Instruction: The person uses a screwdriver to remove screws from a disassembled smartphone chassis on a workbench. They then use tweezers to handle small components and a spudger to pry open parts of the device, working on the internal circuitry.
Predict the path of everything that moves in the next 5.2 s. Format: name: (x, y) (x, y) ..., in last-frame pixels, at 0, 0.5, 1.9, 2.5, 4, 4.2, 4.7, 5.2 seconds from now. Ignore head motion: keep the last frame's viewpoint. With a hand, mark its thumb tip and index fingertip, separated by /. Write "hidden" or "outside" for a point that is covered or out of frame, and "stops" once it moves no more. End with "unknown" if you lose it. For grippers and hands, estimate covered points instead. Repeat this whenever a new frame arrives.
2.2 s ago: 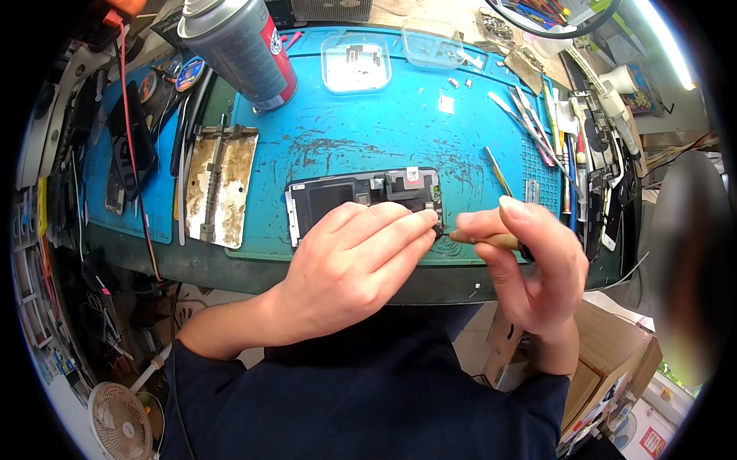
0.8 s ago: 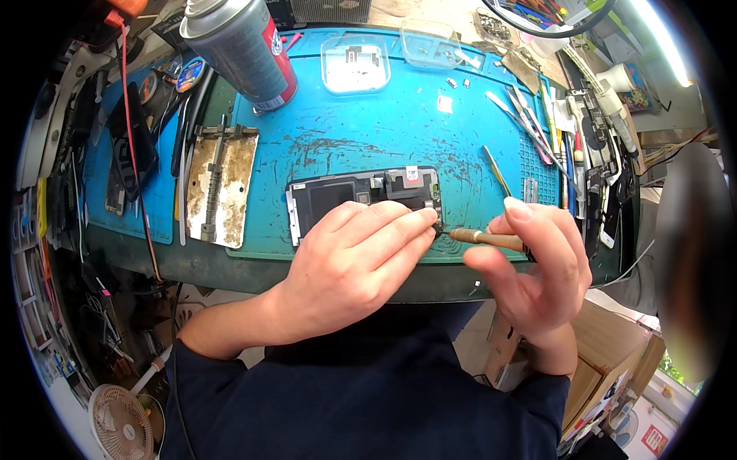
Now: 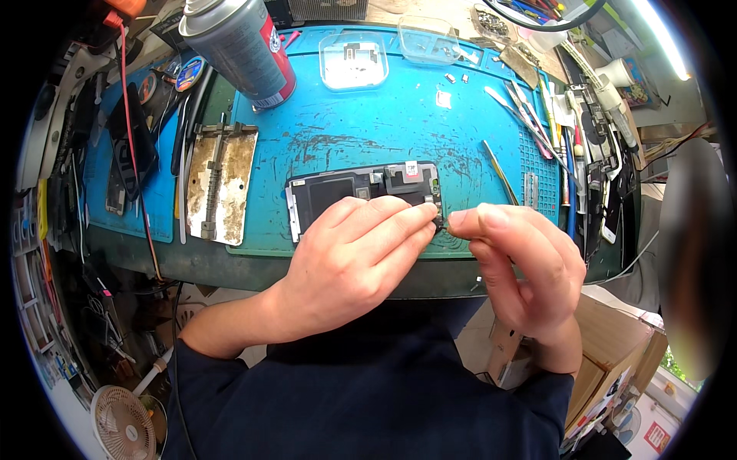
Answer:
gold-handled precision screwdriver: (488, 236) (487, 238) (486, 230) (486, 227) (521, 184) (530, 169) stops
small clear tub of screws: (492, 22) (492, 22) (492, 22) (492, 22) (492, 22) (492, 22) (492, 22) (510, 9)
left hand: (410, 247)/(420, 227) (403, 252)/(426, 220) (399, 241)/(426, 223) (397, 245)/(422, 224) (344, 247)/(347, 173) (348, 245)/(360, 194) (276, 295)/(315, 224) (354, 247)/(332, 164)
right hand: (476, 233)/(480, 201) (480, 232)/(477, 198) (471, 234)/(484, 180) (479, 231)/(492, 172) (511, 191)/(518, 169) (518, 189)/(527, 160) (502, 89)/(512, 62) (489, 26)/(522, 18)

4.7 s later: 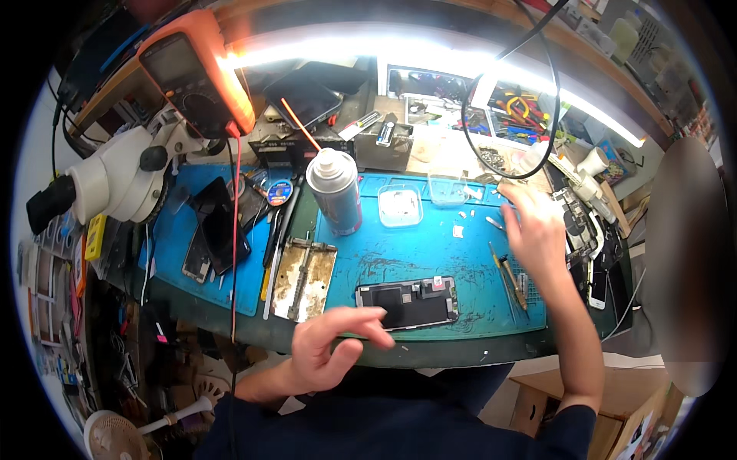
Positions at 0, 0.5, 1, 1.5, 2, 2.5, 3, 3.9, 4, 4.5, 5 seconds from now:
black smartphone screen assembly: (407, 304) (412, 304) (403, 296) (385, 274) stops
small clear tub of screws: (492, 159) (502, 153) (486, 324) (459, 315) stops
metal tweezers with yellow label: (501, 276) (501, 276) (501, 276) (501, 269) (539, 276) (536, 309) (520, 324) (520, 326) (519, 327) (522, 321) (525, 316)
left hand: (358, 352)/(382, 314) (399, 333)/(390, 278) (385, 326)/(394, 264) (412, 329)/(415, 289) (437, 353)/(448, 306) (441, 358)/(451, 310) (450, 357)/(463, 310) (449, 351)/(465, 313) (450, 350)/(465, 313) unknown
right hand: (499, 213)/(506, 191) (490, 160)/(515, 145) (468, 345)/(498, 295) (512, 297)/(524, 291) (530, 295)/(534, 287) (497, 325)/(515, 306) (486, 337)/(499, 323) stops

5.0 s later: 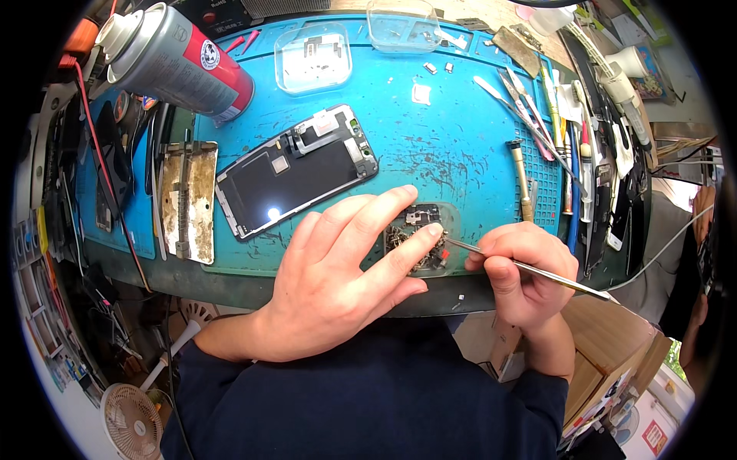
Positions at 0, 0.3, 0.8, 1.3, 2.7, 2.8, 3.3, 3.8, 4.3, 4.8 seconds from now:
metal tweezers with yellow label: (531, 269) (525, 274) (516, 289) (517, 286) (532, 253) (531, 254) (530, 265) (527, 273) (521, 272) (519, 273)
left hand: (408, 287)/(431, 230) (412, 287)/(425, 223) (410, 288)/(407, 233) (409, 291)/(414, 238) (408, 291)/(414, 238) (408, 291)/(414, 238) (408, 287)/(406, 234) (407, 289)/(390, 230) (362, 251)/(372, 230) (358, 243)/(376, 222)
right hand: (468, 260)/(481, 255) (462, 272)/(479, 259) (450, 283)/(473, 261) (453, 281)/(475, 262) (494, 250)/(489, 247) (492, 252)/(488, 247) (474, 263)/(483, 252) (464, 270)/(481, 260) (461, 271)/(478, 258) (470, 278)/(485, 261)

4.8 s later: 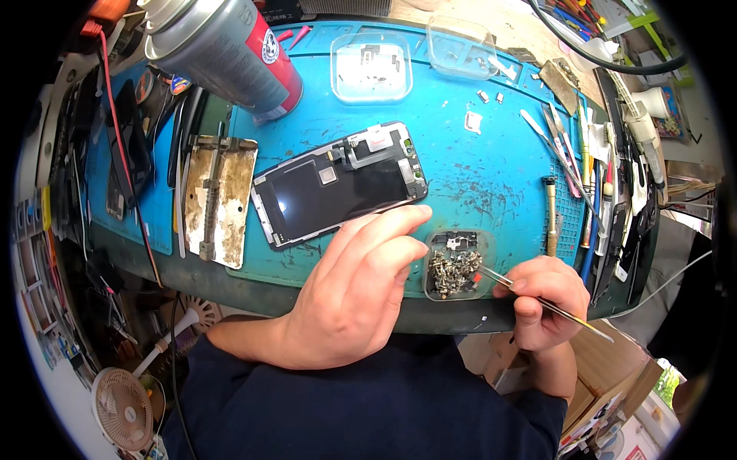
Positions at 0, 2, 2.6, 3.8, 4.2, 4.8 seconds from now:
metal tweezers with yellow label: (547, 305) (532, 326) (533, 321) (543, 324) (526, 329) (521, 330)
left hand: (395, 261)/(420, 245) (416, 283)/(436, 241) (422, 309)/(461, 268) (416, 281)/(434, 246) (412, 271)/(430, 250) (411, 272)/(432, 258)
right hand: (499, 303)/(511, 288) (479, 322)/(497, 299) (478, 309)/(495, 293) (482, 320)/(497, 303) (473, 331)/(491, 305) (466, 330)/(483, 306)

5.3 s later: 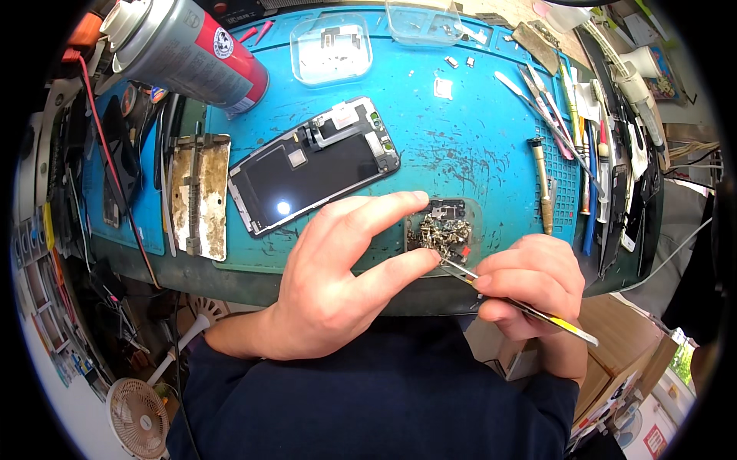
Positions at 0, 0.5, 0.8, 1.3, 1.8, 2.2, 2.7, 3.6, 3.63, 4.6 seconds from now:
metal tweezers with yellow label: (521, 304) (524, 304) (519, 301) (529, 298) (516, 299) (523, 301) (545, 283) (541, 291) stops
left hand: (392, 272)/(423, 250) (395, 263)/(414, 246) (396, 261)/(414, 243) (397, 261)/(418, 239) (398, 264)/(410, 249) (400, 265)/(410, 250) (408, 275)/(424, 245) (408, 281)/(418, 257) (408, 281)/(419, 256) unknown
right hand: (462, 312)/(478, 279) (463, 311)/(478, 280) (463, 308)/(477, 278) (468, 302)/(486, 275) (456, 305)/(470, 273) (463, 303)/(481, 271) (494, 277)/(503, 261) (484, 291)/(495, 269) (486, 290)/(497, 269) (477, 281)/(494, 262)

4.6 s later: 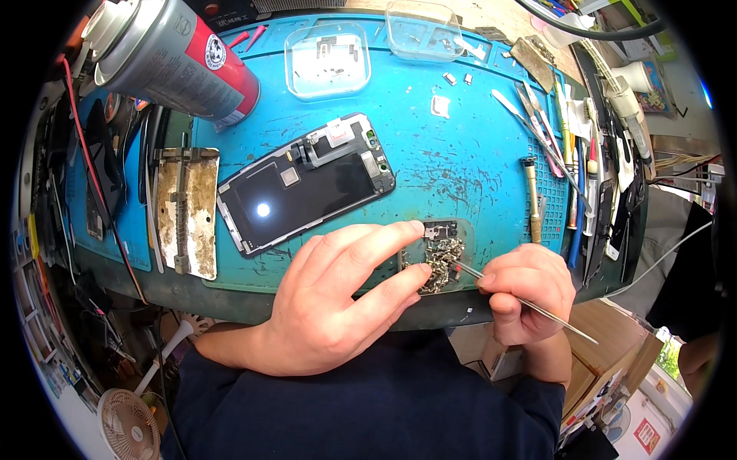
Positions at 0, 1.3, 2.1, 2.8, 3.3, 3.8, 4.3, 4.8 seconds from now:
metal tweezers with yellow label: (529, 304) (523, 307) (527, 307) (529, 304) (533, 221) (563, 238) (541, 260) (512, 285)
right hand: (469, 298)/(486, 279) (465, 303)/(481, 279) (468, 300)/(485, 279) (473, 301)/(489, 278) (472, 208)/(479, 200) (510, 217)/(512, 206) (518, 263)/(499, 242) (460, 297)/(459, 268)

